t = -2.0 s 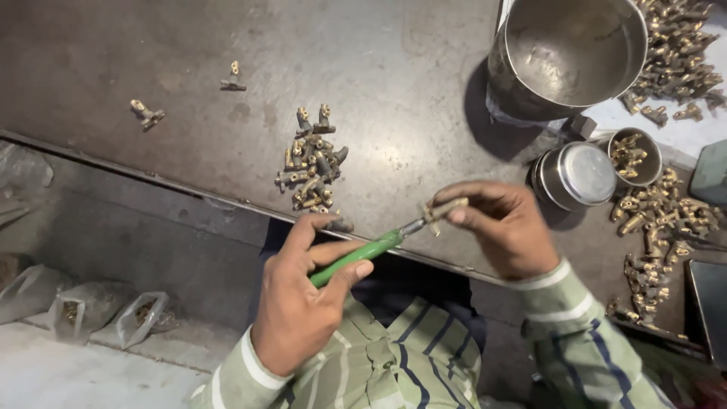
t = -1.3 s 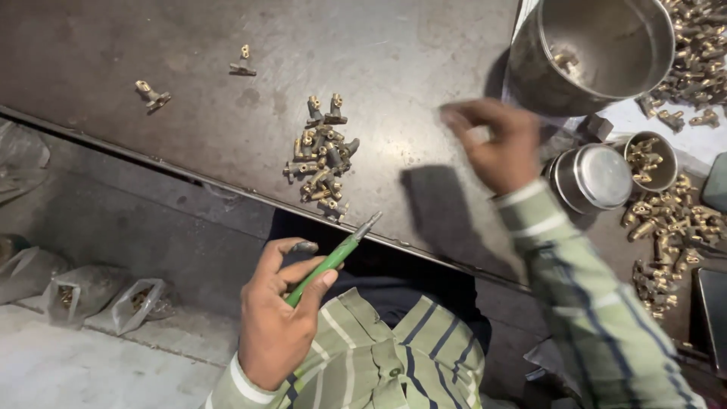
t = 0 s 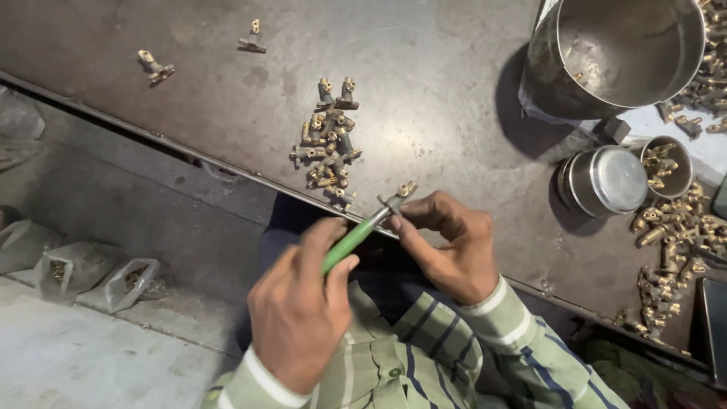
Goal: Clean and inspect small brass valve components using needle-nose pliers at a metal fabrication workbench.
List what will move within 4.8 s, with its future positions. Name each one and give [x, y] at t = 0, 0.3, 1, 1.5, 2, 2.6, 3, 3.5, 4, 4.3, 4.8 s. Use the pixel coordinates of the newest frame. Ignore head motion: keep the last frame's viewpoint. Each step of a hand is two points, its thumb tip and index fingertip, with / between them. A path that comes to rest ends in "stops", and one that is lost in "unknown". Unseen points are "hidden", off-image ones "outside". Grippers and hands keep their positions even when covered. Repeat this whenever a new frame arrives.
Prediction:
green-handled metal tool: [354, 237] [305, 262] [409, 246] [483, 290] [493, 304] [493, 298] [450, 240] [381, 226] [412, 225] [404, 228] [389, 230]
small brass valve: [400, 198] [351, 218] [448, 260] hidden hidden hidden hidden [464, 210] [480, 197] [466, 206] [466, 199]
left hand: [348, 258]/[334, 221] [302, 271]/[285, 255] [401, 250]/[398, 207] [398, 263]/[408, 169] [352, 239]/[422, 192] [390, 257]/[430, 192] [437, 278]/[398, 194] [366, 243]/[346, 211] [377, 242]/[386, 225] [368, 244]/[375, 225] [367, 239]/[360, 207]
right hand: [400, 225]/[404, 213] [419, 206]/[409, 195] [441, 225]/[411, 219] [475, 251]/[448, 231] [477, 260]/[452, 230] [484, 251]/[448, 229] [462, 203]/[447, 195] [481, 193]/[450, 183] [498, 193]/[471, 164] [484, 198]/[469, 186] [487, 204]/[473, 186]

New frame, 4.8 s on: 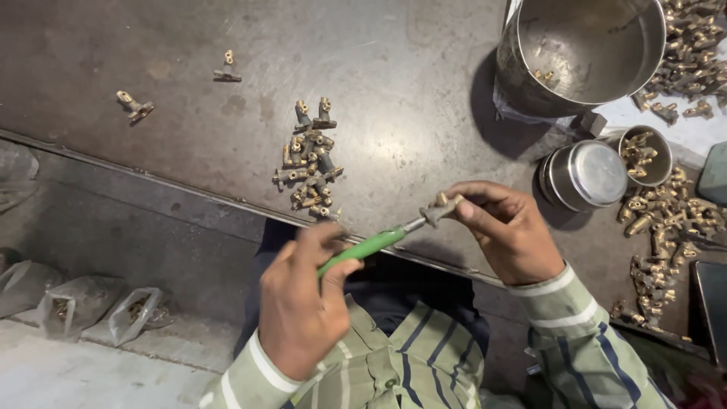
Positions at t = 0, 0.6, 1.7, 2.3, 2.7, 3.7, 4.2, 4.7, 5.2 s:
green-handled metal tool: [367, 248] [386, 252] [367, 223] [370, 246] [365, 223] [386, 227] [367, 220] [369, 229] [366, 220]
small brass valve: [441, 209] [447, 204] [453, 168] [449, 213] [425, 181] [448, 181] [428, 175] [448, 171] [430, 177]
left hand: [347, 258]/[336, 228] [358, 264]/[354, 232] [356, 235]/[341, 209] [364, 250]/[345, 220] [340, 253]/[362, 231] [363, 243]/[371, 230] [347, 236]/[346, 219] [362, 232]/[346, 205] [339, 239]/[346, 227]
right hand: [465, 211]/[451, 194] [462, 205]/[448, 187] [466, 171]/[450, 154] [496, 173]/[470, 201] [453, 167]/[433, 174] [462, 175]/[448, 164] [452, 166]/[435, 166] [470, 167]/[451, 155] [455, 169]/[438, 165]

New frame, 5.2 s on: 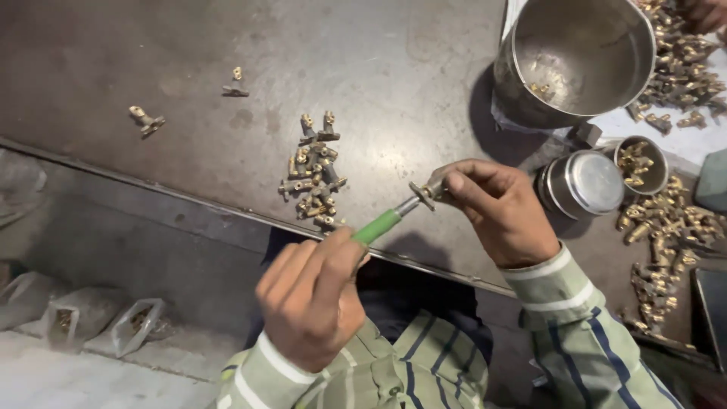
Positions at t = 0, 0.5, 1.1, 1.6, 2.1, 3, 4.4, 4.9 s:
green-handled metal tool: [371, 231] [388, 247] [382, 251] [385, 244] [314, 246] [375, 238] [380, 269] [331, 299]
small brass valve: [433, 190] [454, 190] [451, 202] [549, 97] stops
small brass valve: [328, 127] [328, 127] [328, 127] [328, 127] [328, 127] [416, 199] [417, 221] [365, 259]
left hand: [346, 249]/[352, 237] [367, 257]/[359, 224] [360, 259]/[355, 221] [365, 259]/[345, 220] [303, 270]/[285, 245] [367, 257]/[362, 234] [365, 275]/[356, 241] [328, 307]/[311, 281]
right hand: [456, 180]/[440, 177] [481, 183]/[460, 170] [463, 205]/[451, 192] outside [344, 128]/[344, 113] [433, 189]/[427, 177] [438, 199]/[423, 186] [433, 209]/[414, 205]

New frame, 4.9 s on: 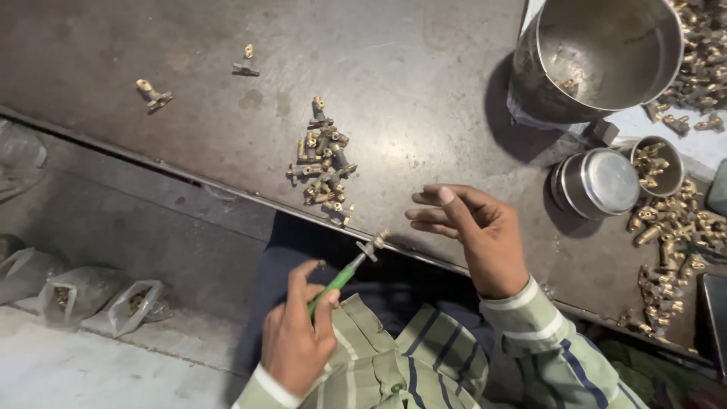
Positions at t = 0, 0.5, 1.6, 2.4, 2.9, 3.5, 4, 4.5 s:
green-handled metal tool: [336, 284] [387, 246] [498, 307] [495, 298] [410, 214] [396, 227] [379, 235] [398, 235]
small brass valve: [374, 244] [477, 197] hidden hidden hidden [474, 187] [457, 196] [455, 182]
left hand: [333, 291]/[316, 265] [373, 252]/[362, 217] [391, 256]/[428, 203] [400, 256]/[421, 198] [401, 247]/[380, 206] [371, 236]/[368, 214] [349, 242]/[338, 209] [371, 248]/[364, 220]
right hand: [447, 196]/[426, 192] [484, 170]/[462, 156] [479, 250]/[444, 232] [481, 238]/[440, 226] [449, 194]/[430, 183] [494, 190]/[466, 160] [469, 190]/[456, 171] [466, 182]/[452, 171]

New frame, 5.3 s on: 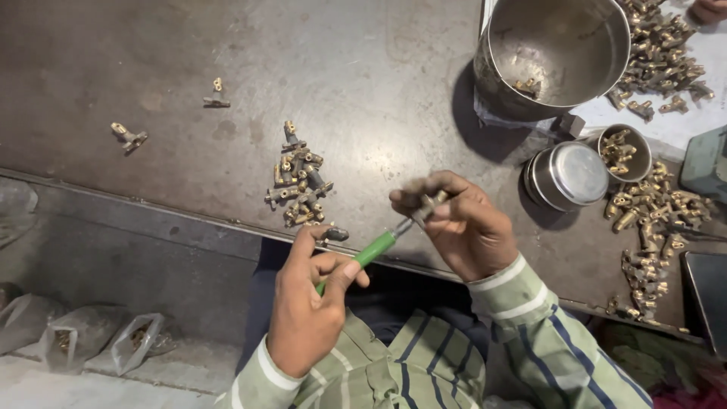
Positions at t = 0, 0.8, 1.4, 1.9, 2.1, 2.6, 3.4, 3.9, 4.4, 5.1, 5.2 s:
green-handled metal tool: [369, 253] [363, 249] [370, 254] [343, 263] [363, 263] [360, 256] [343, 240] [320, 268] [290, 268] [329, 275] [317, 295]
small brass valve: [427, 207] [413, 197] [430, 191] [412, 209] [459, 174] [423, 209] [507, 109] [524, 72] stops
small brass valve: hidden hidden hidden hidden hidden hidden hidden hidden [349, 196] [366, 225] [363, 238]
left hand: [351, 264]/[337, 233] [349, 260]/[339, 237] [356, 262]/[348, 232] [338, 265]/[319, 232] [340, 267]/[341, 235] [355, 270]/[343, 246] [336, 251]/[312, 216] [310, 278]/[287, 250] [284, 281]/[256, 256] [316, 290]/[301, 262] [299, 309]/[282, 285]
right hand: [441, 205]/[423, 186] [429, 191]/[415, 184] [456, 177]/[438, 169] [423, 209]/[412, 201] [470, 180]/[456, 170] [444, 205]/[416, 184] [527, 108]/[520, 101] [422, 134]/[422, 125] [360, 198]/[364, 195] [369, 244]/[372, 231] [378, 241]/[378, 227]

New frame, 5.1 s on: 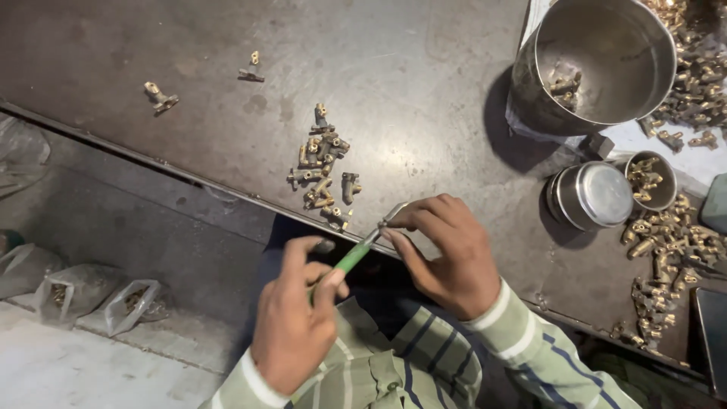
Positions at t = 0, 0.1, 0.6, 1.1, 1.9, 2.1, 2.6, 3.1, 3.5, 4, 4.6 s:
green-handled metal tool: [348, 261] [335, 279] [368, 265] [439, 263] [486, 307] [490, 306] [439, 244] [393, 226] [383, 232] [390, 228] [401, 247]
small brass valve: [393, 216] [389, 228] [432, 191] hidden hidden hidden hidden [479, 181] [452, 199] [445, 201] [452, 196]
left hand: [334, 274]/[321, 244] [315, 290]/[300, 264] [354, 262]/[356, 237] [408, 271]/[381, 213] [373, 256]/[418, 204] [384, 262]/[429, 210] [426, 275]/[398, 203] [374, 244]/[364, 227] [358, 241]/[351, 216] [356, 244]/[364, 227] [382, 258]/[385, 233]
right hand: [394, 235]/[399, 222] [405, 233]/[406, 219] [424, 195]/[418, 176] [446, 232]/[429, 210] [465, 257]/[439, 229] [469, 256]/[441, 228] [446, 211]/[430, 195] [505, 169]/[481, 163] [474, 198]/[453, 178] [462, 194]/[449, 188] [469, 191]/[457, 185]

